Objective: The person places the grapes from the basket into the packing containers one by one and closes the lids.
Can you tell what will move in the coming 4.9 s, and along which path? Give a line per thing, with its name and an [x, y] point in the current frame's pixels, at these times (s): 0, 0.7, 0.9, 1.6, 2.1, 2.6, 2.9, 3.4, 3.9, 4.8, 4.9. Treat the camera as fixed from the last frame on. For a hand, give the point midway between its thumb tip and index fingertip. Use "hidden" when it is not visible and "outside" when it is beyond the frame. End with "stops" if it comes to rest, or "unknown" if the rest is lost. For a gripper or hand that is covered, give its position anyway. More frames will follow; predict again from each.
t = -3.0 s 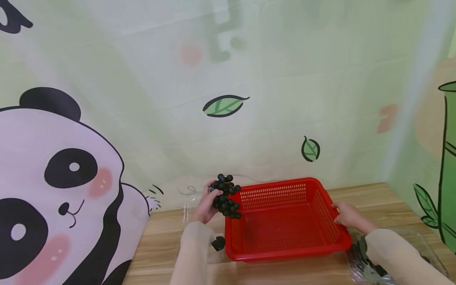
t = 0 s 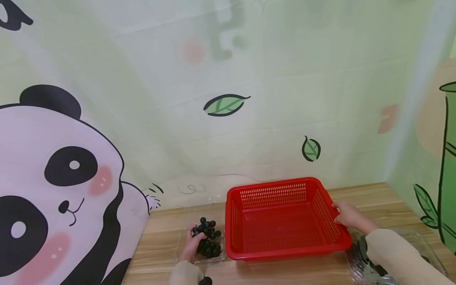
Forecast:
bunch of dark grapes: [207, 238] [206, 240] [206, 241] [205, 243] [205, 244] [203, 244] [203, 244] [203, 244] [203, 244] [201, 258] [201, 258]
small clear plastic clamshell container: [202, 237] [202, 237] [202, 237] [202, 237] [202, 237] [202, 237] [202, 237] [202, 237] [202, 239] [202, 252] [202, 252]
left hand: [202, 223] [199, 226] [199, 226] [199, 227] [199, 228] [194, 224] [186, 223] [181, 231] [178, 238] [178, 249] [178, 250]

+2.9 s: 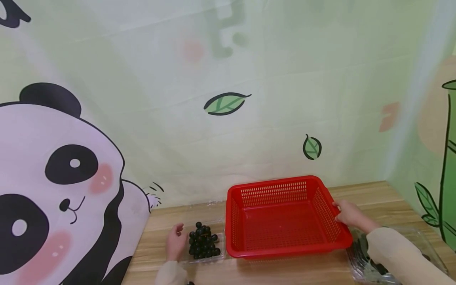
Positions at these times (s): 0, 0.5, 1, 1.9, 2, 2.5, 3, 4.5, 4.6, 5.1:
bunch of dark grapes: [204, 242] [204, 242] [204, 242] [202, 256] [202, 257] [202, 260] [202, 263] [203, 267] stops
small clear plastic clamshell container: [203, 236] [203, 236] [203, 237] [203, 248] [203, 249] [203, 252] [203, 254] stops
left hand: [186, 221] [182, 230] [179, 236] [179, 247] [179, 248] [178, 254] [177, 258] [175, 256] [174, 254] [174, 246]
right hand: [325, 205] [325, 206] [325, 206] [325, 205] [325, 205] [325, 206] [324, 206] [301, 203] [292, 207] [258, 237]

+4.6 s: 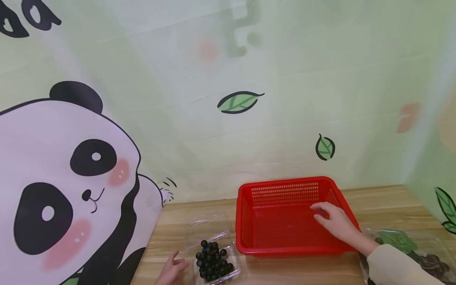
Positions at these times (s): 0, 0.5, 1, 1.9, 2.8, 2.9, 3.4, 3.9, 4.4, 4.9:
left hand: [185, 248] [185, 240] [183, 235] [182, 231] [183, 223] [183, 222] [176, 220] [176, 226] [180, 237] [181, 244]
right hand: [303, 207] [268, 235] [251, 257] [230, 261] [233, 269] stops

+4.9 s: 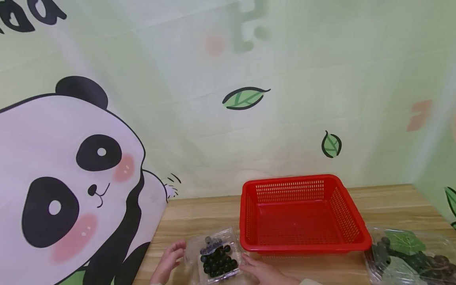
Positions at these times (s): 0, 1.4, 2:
left hand: [185, 240] [188, 249] [189, 249]
right hand: [236, 267] [242, 257] [240, 253]

